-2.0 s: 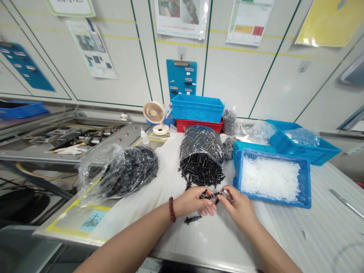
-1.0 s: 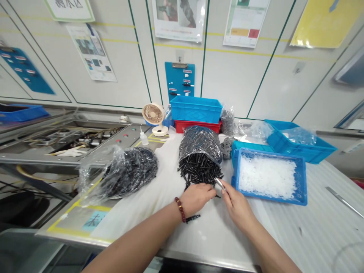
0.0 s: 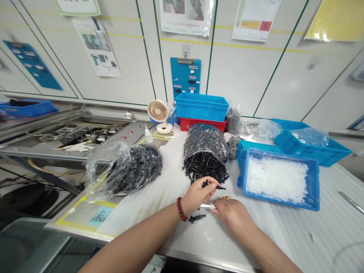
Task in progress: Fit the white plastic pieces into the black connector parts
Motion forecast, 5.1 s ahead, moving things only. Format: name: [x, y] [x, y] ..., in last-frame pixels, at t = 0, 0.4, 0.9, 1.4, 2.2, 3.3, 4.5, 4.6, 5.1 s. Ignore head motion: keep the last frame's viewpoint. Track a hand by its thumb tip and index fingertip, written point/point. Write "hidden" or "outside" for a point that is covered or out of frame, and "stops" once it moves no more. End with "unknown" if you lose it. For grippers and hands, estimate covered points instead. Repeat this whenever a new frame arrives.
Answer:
metal tweezers: [209, 206] [229, 218] [227, 197] [224, 200] [222, 200] [224, 201] [225, 195] stops
black connector part: [214, 186] [222, 194] [203, 181] [212, 195] [211, 195] [212, 197] [206, 193] [204, 190] [196, 179]
left hand: [219, 183]/[218, 186] [223, 191]/[225, 191] [211, 181]/[211, 183] [215, 195]/[215, 197] [216, 197]/[218, 198] [217, 197]/[219, 198] [207, 197]/[209, 199] [205, 194]/[207, 195] [206, 181]/[202, 190]
right hand: [211, 206]/[215, 209] [205, 211]/[207, 215] [226, 197]/[225, 204] [224, 201]/[223, 204] [223, 203]/[220, 207] [221, 200]/[222, 207] [225, 196]/[221, 198] stops

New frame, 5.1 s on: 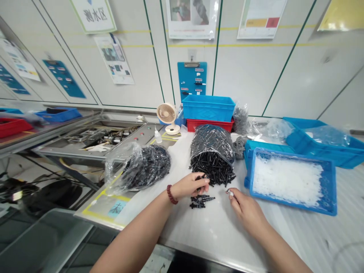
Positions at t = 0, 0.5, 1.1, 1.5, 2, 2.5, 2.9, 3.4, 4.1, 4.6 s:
bunch of black connectors: [201, 202] [210, 202] [208, 198] [210, 197] [192, 193] [98, 168] [120, 163] hidden hidden hidden
left hand: [212, 180]/[207, 188] [207, 199]/[207, 202] [210, 205]/[206, 196] [210, 199]/[208, 198] [199, 177]/[198, 184] [106, 151]/[110, 158] [126, 151]/[125, 158] [140, 153]/[139, 155] [145, 187]/[155, 182] [186, 203]/[183, 201]

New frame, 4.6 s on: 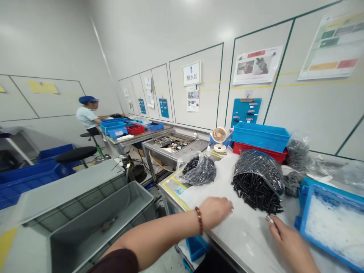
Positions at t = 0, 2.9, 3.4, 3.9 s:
metal tweezers: [271, 221] hidden hidden [276, 212]

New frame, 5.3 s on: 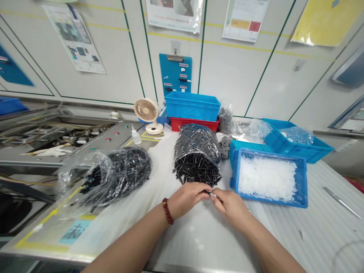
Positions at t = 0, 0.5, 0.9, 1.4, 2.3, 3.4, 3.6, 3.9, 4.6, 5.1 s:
metal tweezers: [214, 196] [214, 195] [214, 195] [214, 195] [217, 192] [216, 191] [216, 189] [214, 188] [274, 175] [295, 172]
black connector part: [206, 193] [206, 192] [207, 192] [207, 192] [200, 189] [194, 182] [142, 178] [78, 176] hidden hidden
left hand: [209, 195]/[212, 192] [208, 192]/[211, 192] [207, 192]/[211, 193] [207, 193]/[211, 193] [201, 191]/[203, 190] [197, 182]/[200, 179] [143, 181]/[145, 175] [82, 176]/[85, 171] [218, 185]/[226, 183] [221, 192]/[233, 192]
right hand: [213, 196]/[212, 201] [216, 197]/[213, 201] [216, 197]/[214, 202] [213, 195]/[215, 202] [217, 195]/[212, 191] [215, 193]/[210, 187] [214, 194]/[210, 187] [214, 192]/[209, 188] [297, 171]/[288, 173] [320, 175]/[314, 177]

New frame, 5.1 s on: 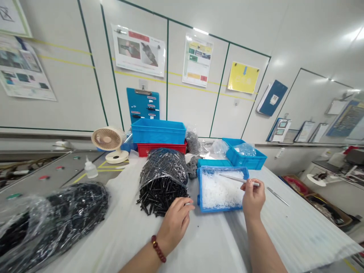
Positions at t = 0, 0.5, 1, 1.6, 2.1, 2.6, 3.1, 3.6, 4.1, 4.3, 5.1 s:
metal tweezers: [238, 180] [235, 181] [233, 180] [230, 180] [229, 180] [229, 181] [224, 179] [232, 182] [235, 180] [237, 180] [229, 179]
right hand: [250, 179]/[249, 182] [243, 180]/[243, 181] [241, 180]/[241, 181] [237, 179]/[237, 181] [236, 180]/[236, 181] [235, 180]/[236, 181] [230, 180]/[230, 181] [242, 179]/[242, 181] [245, 181]/[245, 182] [245, 181]/[244, 181] [237, 179]/[237, 181]

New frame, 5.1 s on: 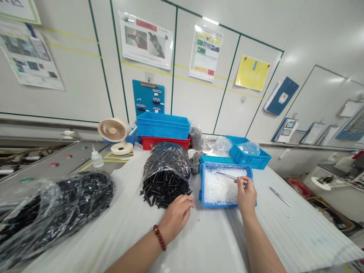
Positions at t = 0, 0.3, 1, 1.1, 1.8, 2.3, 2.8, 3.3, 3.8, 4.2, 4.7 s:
metal tweezers: [231, 177] [236, 176] [231, 178] [230, 178] [211, 194] [207, 199] [196, 209] [196, 210] [203, 210] [211, 200] [233, 186]
left hand: [186, 207]/[196, 209] [186, 207]/[195, 210] [187, 208]/[196, 210] [187, 208]/[196, 210] [194, 204]/[195, 201] [194, 205]/[194, 208] [198, 209]/[197, 212] [194, 213]/[196, 208] [197, 212]/[199, 211] [197, 211]/[199, 197] [192, 206]/[198, 196]
right hand: [240, 177]/[239, 179] [244, 177]/[243, 178] [237, 178]/[237, 179] [236, 178]/[235, 179] [222, 185]/[222, 189] [208, 201]/[209, 189] [197, 221]/[187, 199] [195, 212]/[188, 203] [209, 200]/[207, 203] [217, 195]/[215, 200] [238, 185]/[236, 190]

